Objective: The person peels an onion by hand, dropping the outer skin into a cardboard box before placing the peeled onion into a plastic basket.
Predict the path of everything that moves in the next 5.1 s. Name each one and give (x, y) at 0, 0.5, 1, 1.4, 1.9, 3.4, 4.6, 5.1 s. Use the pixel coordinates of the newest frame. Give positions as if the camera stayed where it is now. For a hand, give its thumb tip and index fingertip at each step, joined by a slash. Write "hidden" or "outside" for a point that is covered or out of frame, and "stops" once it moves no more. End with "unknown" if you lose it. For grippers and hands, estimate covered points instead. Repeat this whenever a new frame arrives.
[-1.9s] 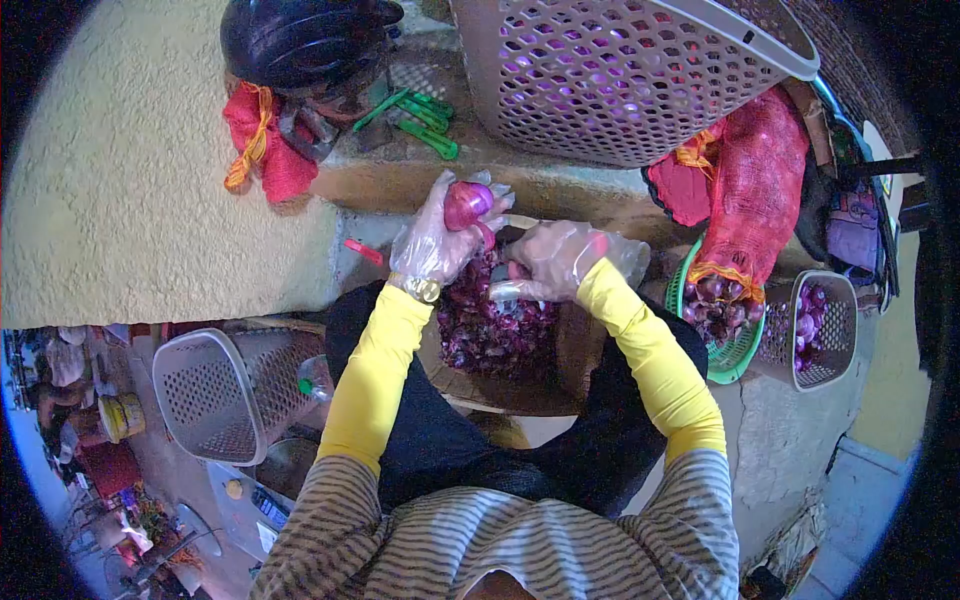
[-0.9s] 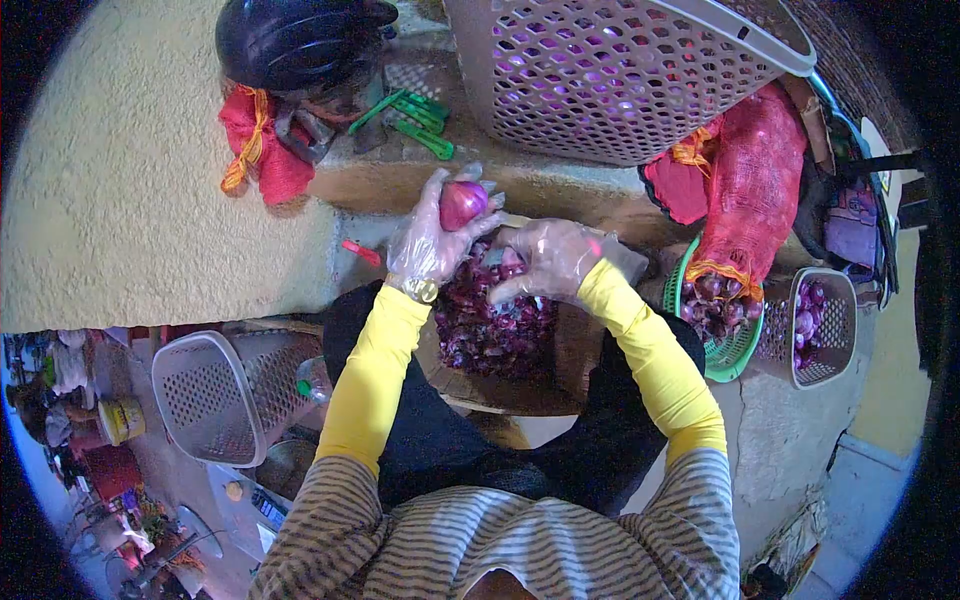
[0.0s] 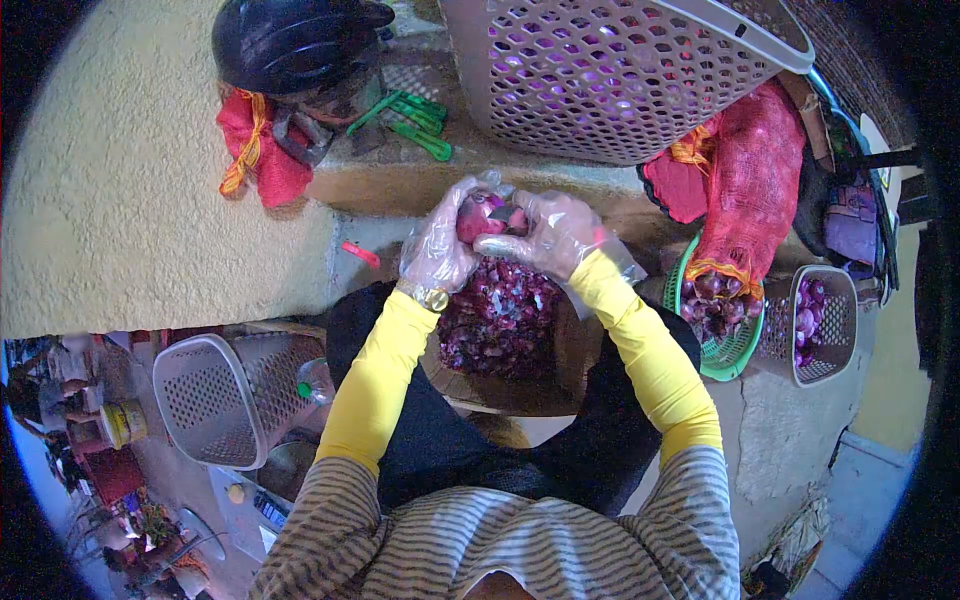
red onion: (482, 217) (480, 217) (478, 212) (497, 172) (505, 167) (504, 168) (496, 165) (491, 162)
small knife with red handle: (514, 220) (511, 226) (536, 245) (551, 226) (552, 173) (540, 166) (529, 185) (529, 166)
left hand: (471, 189)/(489, 188) (460, 183)/(485, 178) (459, 182)/(490, 177) (481, 137)/(513, 134) (474, 128)/(510, 133) (471, 128)/(494, 138) (480, 133)/(503, 129) (453, 122)/(483, 134)
right hand: (483, 251)/(518, 220) (481, 246)/(521, 239) (511, 251)/(535, 240) (522, 258)/(559, 238) (513, 198)/(557, 178) (513, 165)/(540, 171) (502, 197)/(533, 188) (491, 182)/(528, 175)

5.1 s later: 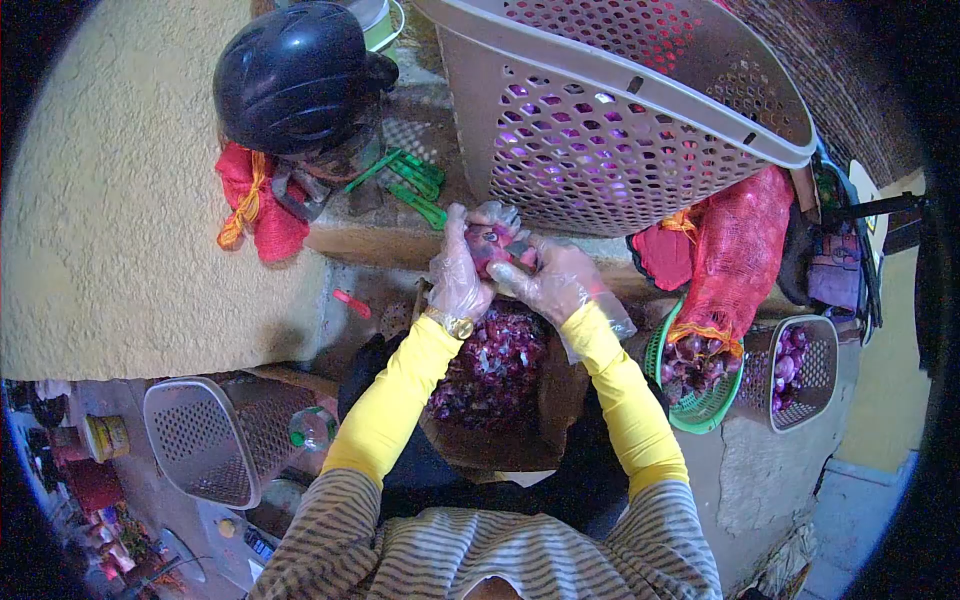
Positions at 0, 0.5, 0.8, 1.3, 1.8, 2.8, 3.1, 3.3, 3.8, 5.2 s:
small knife with red handle: (525, 255) (522, 260) (518, 268) (525, 251) (523, 254) (518, 280) (525, 266) (527, 256) (519, 269) (521, 280)
left hand: (454, 206)/(483, 220) (448, 205)/(482, 219) (447, 205)/(482, 217) (448, 203)/(480, 219) (451, 207)/(490, 218) (456, 207)/(487, 216) (465, 216)/(494, 219) (460, 198)/(500, 230) (459, 209)/(501, 230) (459, 227)/(483, 221)
right hand: (489, 273)/(523, 260) (497, 262)/(513, 254) (488, 271)/(507, 263) (490, 268)/(525, 258) (498, 259)/(519, 259) (490, 296)/(521, 287) (488, 293)/(523, 261) (490, 294)/(530, 257) (488, 288)/(519, 272) (488, 304)/(519, 269)

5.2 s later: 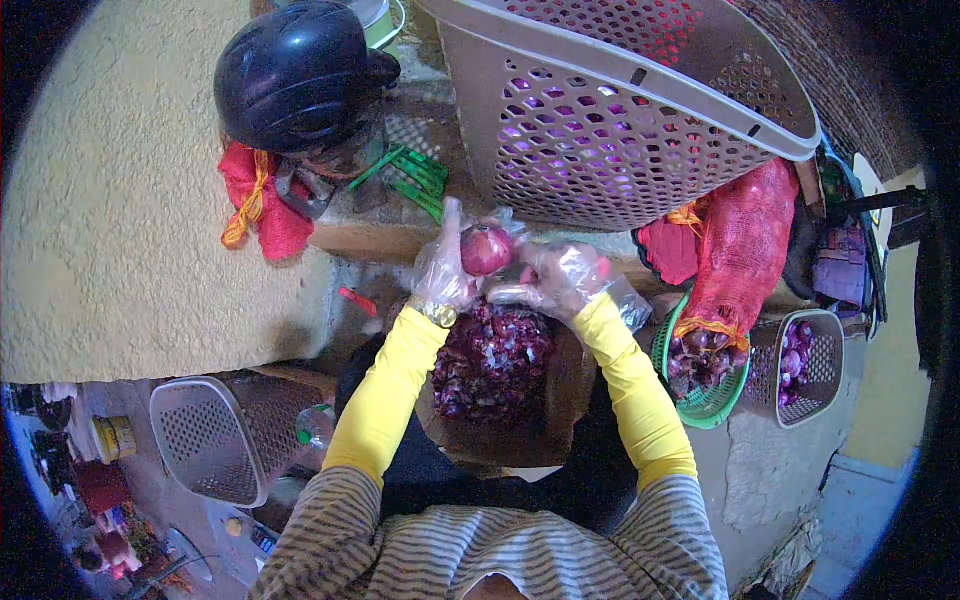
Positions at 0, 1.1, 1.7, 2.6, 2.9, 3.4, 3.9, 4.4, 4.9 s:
red onion: (486, 249) (499, 256) (493, 252) (502, 256) (498, 262) (490, 254) (500, 263) (499, 261) (491, 254)
left hand: (463, 222)/(487, 216) (513, 275)/(479, 212) (460, 207)/(507, 219) (515, 265)/(484, 219) (526, 292)/(467, 214) (493, 276)/(447, 207) (464, 219)/(514, 236) (466, 223)/(506, 238) (499, 277)/(455, 205)
right hand: (494, 299)/(525, 264) (498, 287)/(532, 261) (500, 290)/(529, 259) (499, 285)/(532, 260) (501, 297)/(533, 274) (503, 309)/(531, 273) (502, 297)/(524, 242) (499, 292)/(533, 267) (503, 321)/(540, 294)

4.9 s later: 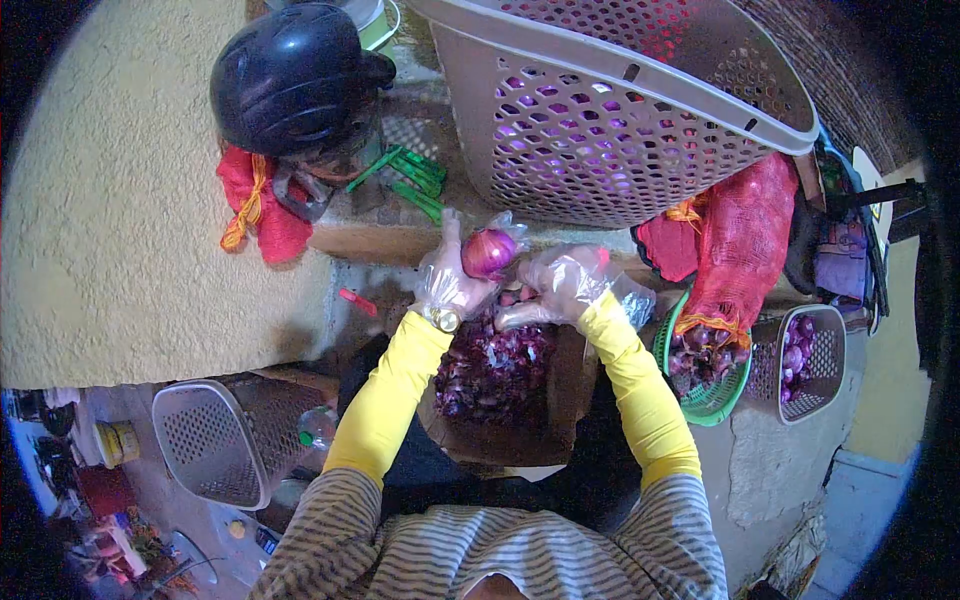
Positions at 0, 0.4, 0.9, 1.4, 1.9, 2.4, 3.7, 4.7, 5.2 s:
small knife with red handle: (523, 292) (525, 290) (532, 266) (537, 251) (540, 244) (539, 244) (529, 251) (533, 247) (542, 239)
left hand: (498, 276)/(452, 205) (506, 272)/(454, 207) (516, 268)/(466, 200) (461, 210)/(498, 207) (461, 219)/(498, 210) (484, 222)/(495, 214) (478, 213)/(499, 209) (480, 214)/(498, 210) (503, 256)/(476, 199)
right hand: (501, 320)/(538, 292) (497, 320)/(534, 289) (496, 295)/(530, 259) (500, 277)/(537, 253) (502, 274)/(541, 249) (504, 268)/(545, 249) (496, 270)/(528, 253) (501, 270)/(534, 247) (510, 257)/(549, 244)

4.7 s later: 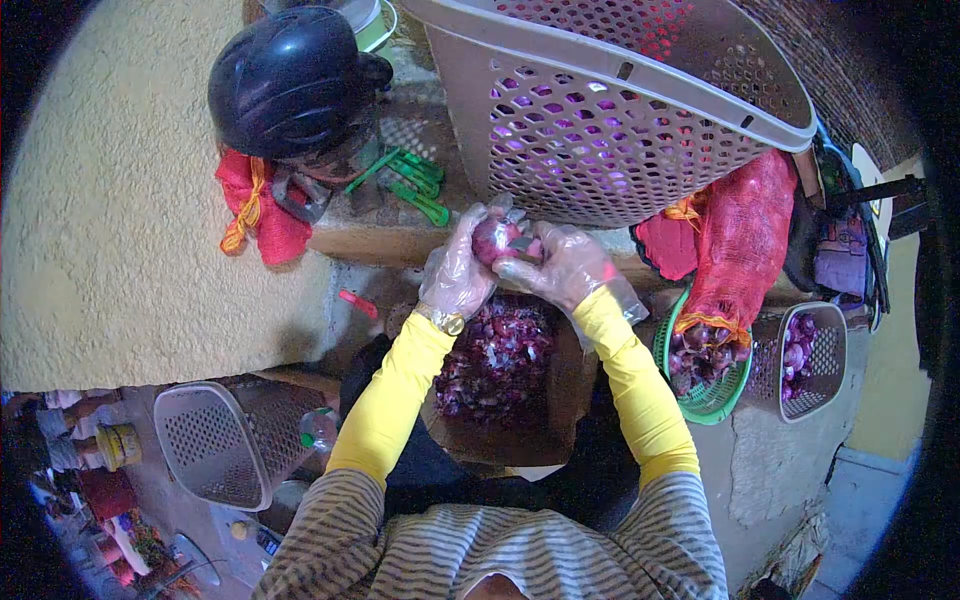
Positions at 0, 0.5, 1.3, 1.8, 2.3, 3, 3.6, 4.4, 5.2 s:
red onion: (497, 242) (494, 242) (494, 248) (495, 247) (495, 249) (493, 252) (478, 250) stops
small knife with red handle: (531, 247) (540, 239) (535, 244) (535, 245) (537, 250) (535, 256) (517, 300) (525, 280) (518, 328)
left hand: (478, 214)/(496, 210) (501, 256)/(473, 200) (475, 206)/(508, 203) (499, 231)/(481, 194) (471, 207)/(509, 205) (464, 203)/(509, 216) (446, 207)/(493, 208) (461, 215)/(485, 215) (450, 221)/(479, 216)
right hand: (499, 271)/(532, 247) (508, 257)/(547, 244) (505, 268)/(543, 242) (503, 270)/(537, 239) (506, 264)/(531, 242) (505, 268)/(534, 261) (496, 321)/(520, 296) (513, 279)/(502, 264) (513, 350)/(528, 324)

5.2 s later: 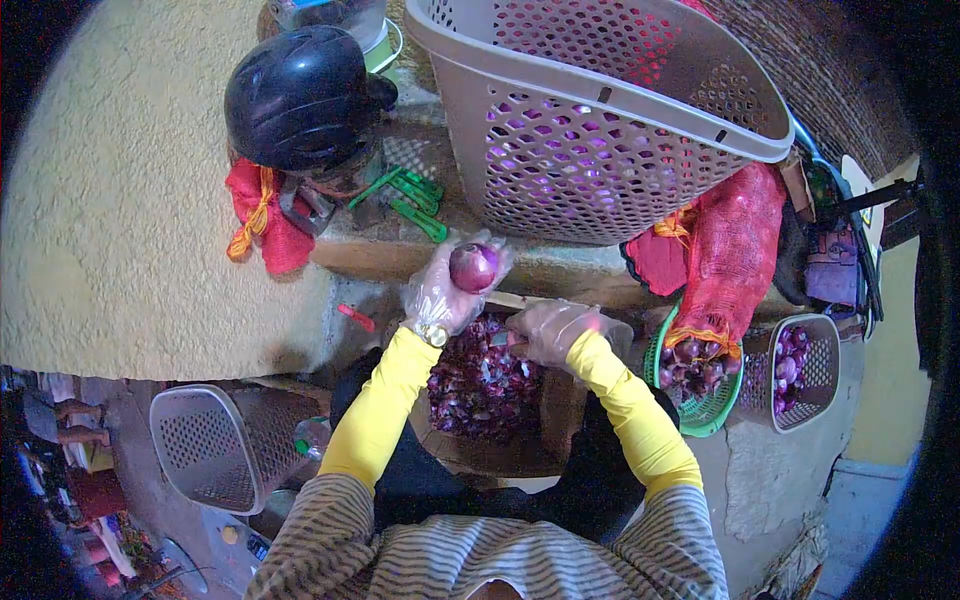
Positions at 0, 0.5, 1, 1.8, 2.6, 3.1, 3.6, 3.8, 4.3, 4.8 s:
red onion: (474, 267) (469, 280) (496, 280) (505, 273) (501, 273) (496, 273) stops
small knife with red handle: (510, 339) (537, 306) (545, 288) (539, 271) (535, 269) stops
left hand: (447, 235)/(475, 231) (448, 246)/(477, 242) (504, 282)/(506, 253) (515, 269)/(521, 246) (482, 244)/(514, 236) (490, 251)/(511, 238) (510, 270)/(516, 238) (490, 251)/(509, 235) (478, 244)/(509, 235) (486, 250)/(511, 235)
right hand: (505, 359)/(520, 335) (533, 318)/(539, 310) (509, 312)/(534, 280) (510, 284)/(541, 281) (512, 282)/(537, 278) (511, 274)/(534, 279) (503, 293)/(536, 278) (502, 291)/(528, 275) stops

